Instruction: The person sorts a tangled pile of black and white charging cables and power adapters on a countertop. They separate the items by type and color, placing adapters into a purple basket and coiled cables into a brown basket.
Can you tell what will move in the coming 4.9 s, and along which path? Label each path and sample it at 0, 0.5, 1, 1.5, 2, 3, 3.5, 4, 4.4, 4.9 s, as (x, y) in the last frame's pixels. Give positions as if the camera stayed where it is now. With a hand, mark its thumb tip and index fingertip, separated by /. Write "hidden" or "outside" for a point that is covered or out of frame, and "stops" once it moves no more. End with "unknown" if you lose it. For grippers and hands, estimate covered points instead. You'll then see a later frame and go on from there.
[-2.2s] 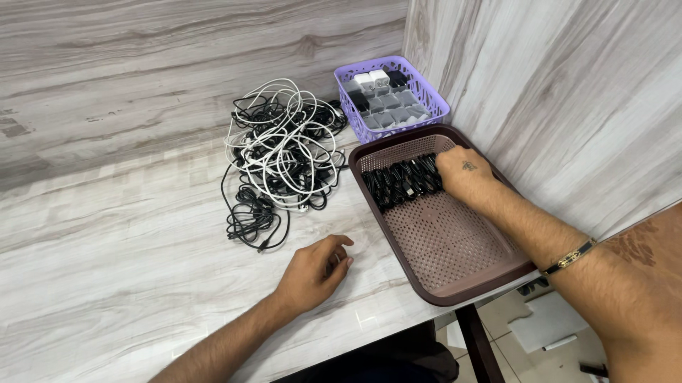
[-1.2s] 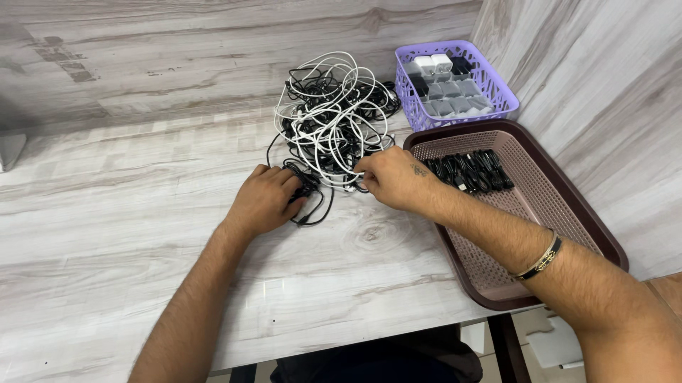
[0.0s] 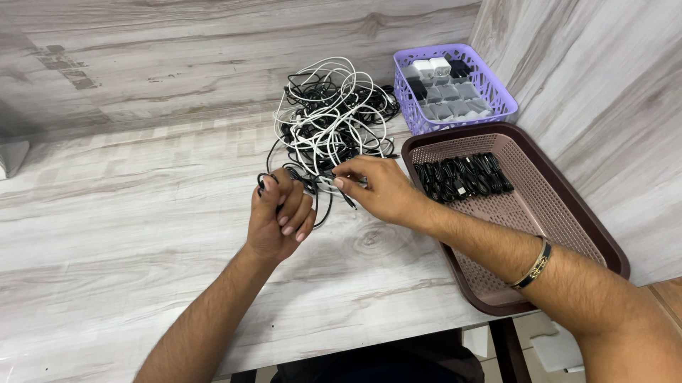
coiled black cable: (286, 194) (297, 206) (306, 211) (316, 205) (319, 204) (452, 139) (436, 184) (432, 187) hidden hidden
small black cable bundle: (294, 176) (294, 176) (294, 176) (294, 176) (294, 176) (294, 176) (294, 176) (294, 176) (309, 185) (316, 194)
left hand: (260, 177)/(278, 203) (274, 175)/(296, 178) (286, 181)/(305, 194) (293, 184)/(312, 179) (301, 187)/(320, 197) (349, 211)/(344, 176) (369, 229)/(357, 191) (326, 203)/(330, 195) (291, 196)/(306, 171) (310, 199)/(306, 196)
right hand: (335, 185)/(336, 173) (335, 189)/(332, 183) (338, 198)/(341, 180) (328, 222)/(328, 211) (319, 224)/(327, 205) (444, 158)/(453, 160) (432, 194)/(439, 171) (435, 172)/(436, 159) (383, 171)/(380, 152) (376, 185)/(371, 169)

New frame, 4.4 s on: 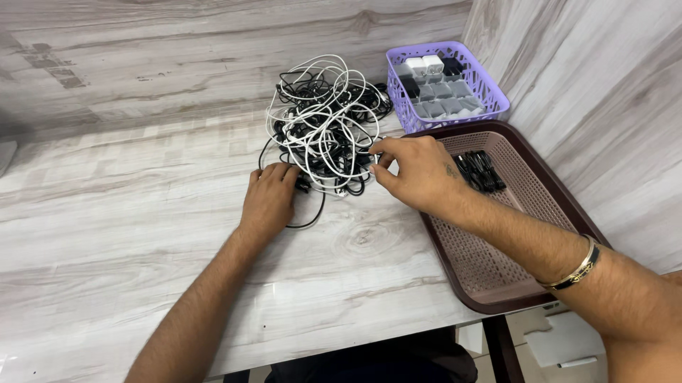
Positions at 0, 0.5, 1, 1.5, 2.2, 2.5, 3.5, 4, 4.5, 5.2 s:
small black cable bundle: (300, 183) (307, 192) (373, 155) (414, 177) (464, 137) (430, 172) hidden hidden hidden hidden
tangled white cable: (323, 136) (323, 136) (323, 136) (323, 136) (323, 136) (323, 136) (323, 136) (316, 138) (332, 119) (310, 161)
left hand: (281, 194)/(297, 168) (301, 197)/(297, 194) (373, 155)/(372, 160) (410, 174)/(416, 166) (379, 176)/(378, 164) (344, 184)/(341, 170) (307, 176)/(303, 159) (274, 168)/(279, 168) (257, 177)/(270, 155) (253, 138)/(250, 124)
right hand: (374, 168)/(371, 149) (367, 182)/(362, 166) (388, 161)/(387, 143) (447, 142)/(420, 158) (460, 154)/(463, 134) (437, 186)/(437, 172) (361, 156)/(356, 153) (338, 159)/(336, 148) (369, 75)/(371, 65) (380, 60)/(371, 63)

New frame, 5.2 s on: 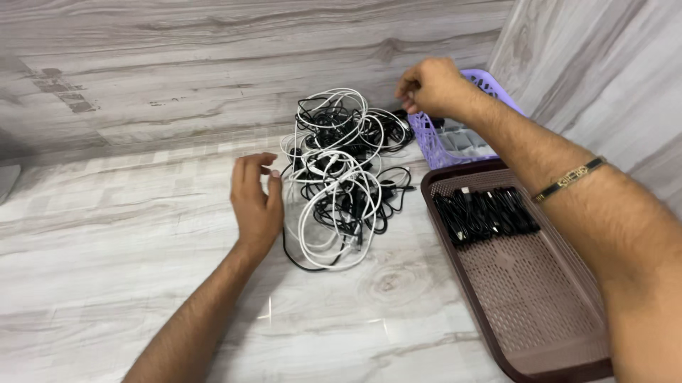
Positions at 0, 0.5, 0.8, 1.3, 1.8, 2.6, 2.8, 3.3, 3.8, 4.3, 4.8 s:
thick black cable bundle: hidden hidden hidden (360, 121) (338, 121) (311, 120) (296, 87) (313, 108) (458, 229) (530, 172) (516, 196)
slim black cable bundle: hidden hidden hidden hidden hidden (389, 114) (382, 98) (471, 137) (506, 203) hidden hidden
left hand: (273, 173)/(271, 158) (349, 121)/(316, 81) (343, 126)/(318, 79) (369, 143)/(349, 131) (341, 135)/(331, 132) (302, 131)/(299, 118) (319, 98)/(301, 81) (347, 107)/(327, 103) (463, 246)/(462, 213) (523, 192)/(517, 167) (388, 232)/(390, 222)
right hand: (410, 92)/(399, 94) (376, 138)/(366, 109) (372, 90)/(366, 82) (382, 144)/(376, 149) (407, 88)/(400, 87) (402, 123)/(400, 118) (404, 107)/(404, 99) (477, 161)/(489, 133) (492, 219)/(502, 193) (531, 203)/(525, 179) (503, 178)/(510, 162)

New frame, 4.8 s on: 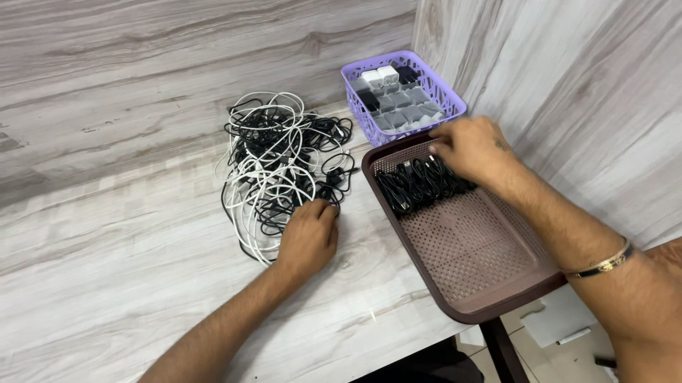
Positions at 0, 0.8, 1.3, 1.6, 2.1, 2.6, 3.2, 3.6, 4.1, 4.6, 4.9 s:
loosely looped black cable: (328, 130) (327, 129) (362, 88) (368, 117) (384, 174) (375, 230) (265, 256) (247, 297) (231, 231) (257, 217) (256, 214)
left hand: (335, 221)/(336, 211) (326, 234)/(325, 225) (338, 207)/(328, 193) (364, 186)/(321, 147) (311, 176)/(348, 178) (342, 211)/(381, 202) (257, 196)/(306, 199) (252, 252)/(316, 262) (231, 171)/(268, 176) (253, 165)/(283, 172) (256, 162)/(282, 169)
right hand: (429, 154)/(433, 139) (332, 127)/(336, 123) (381, 89)/(384, 98) (389, 131)/(382, 140) (404, 185)/(392, 182) (390, 254)/(385, 231) (365, 266)/(386, 209) (331, 283)/(318, 259) (323, 271)/(326, 252) (325, 266)/(335, 278) (338, 275)/(343, 303)

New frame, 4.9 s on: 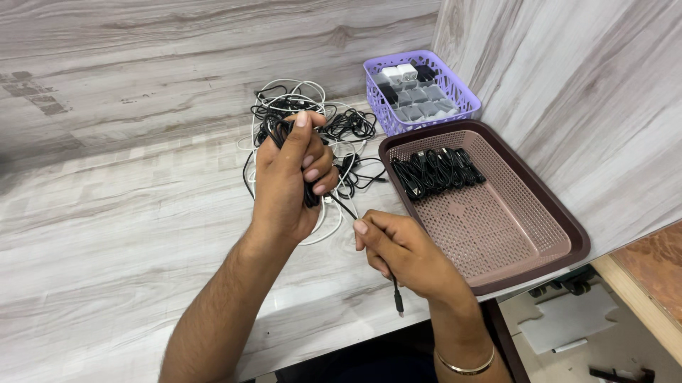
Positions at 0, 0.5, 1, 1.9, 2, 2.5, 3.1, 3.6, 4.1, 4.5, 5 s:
loosely looped black cable: (296, 162) (312, 177) (341, 181) (379, 202) (388, 209) (422, 239) (464, 180) (480, 122) (452, 158) hidden hidden
left hand: (302, 115)/(321, 125) (312, 116)/(337, 126) (347, 132)/(370, 140) (388, 172)/(415, 184) (401, 185)/(422, 194) (423, 275)/(425, 198) (445, 215)/(515, 128) (432, 154)/(442, 75) (311, 190)/(313, 167) (314, 234)/(320, 222) (313, 233)/(319, 225)
right hand: (358, 225)/(359, 251) (384, 230)/(383, 215) (396, 215)/(402, 196) (404, 201)/(415, 183) (405, 206)/(420, 180) (409, 254)/(419, 230) (451, 218)/(459, 195) (497, 148)/(504, 141) (455, 155)/(470, 148) (367, 131)/(359, 130) (347, 168)/(339, 162)

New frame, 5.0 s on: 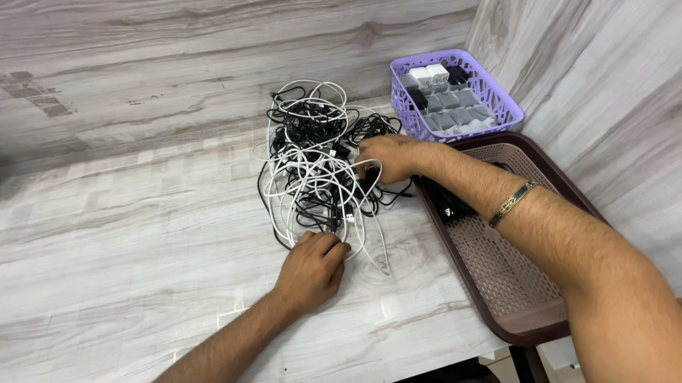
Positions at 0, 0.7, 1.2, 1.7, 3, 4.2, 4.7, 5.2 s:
coiled black USB cable: hidden (364, 131) (464, 159) (456, 191) hidden hidden hidden hidden
coiled black USB cable: hidden hidden (346, 151) (346, 151) (344, 142) (512, 153) (488, 176) (479, 175)
left hand: (339, 262)/(346, 252) (338, 262)/(345, 253) (339, 258)/(346, 250) (339, 259)/(345, 251) (357, 212)/(345, 182) (369, 228)/(370, 192) (365, 223)/(365, 189) (364, 220)/(362, 199)
right hand: (374, 182)/(365, 175) (376, 171)/(372, 146) (454, 170)/(477, 145) (455, 189)/(460, 178) (343, 157)/(352, 149) (505, 174)/(521, 170) (474, 184)/(480, 166) (471, 186)/(469, 179)

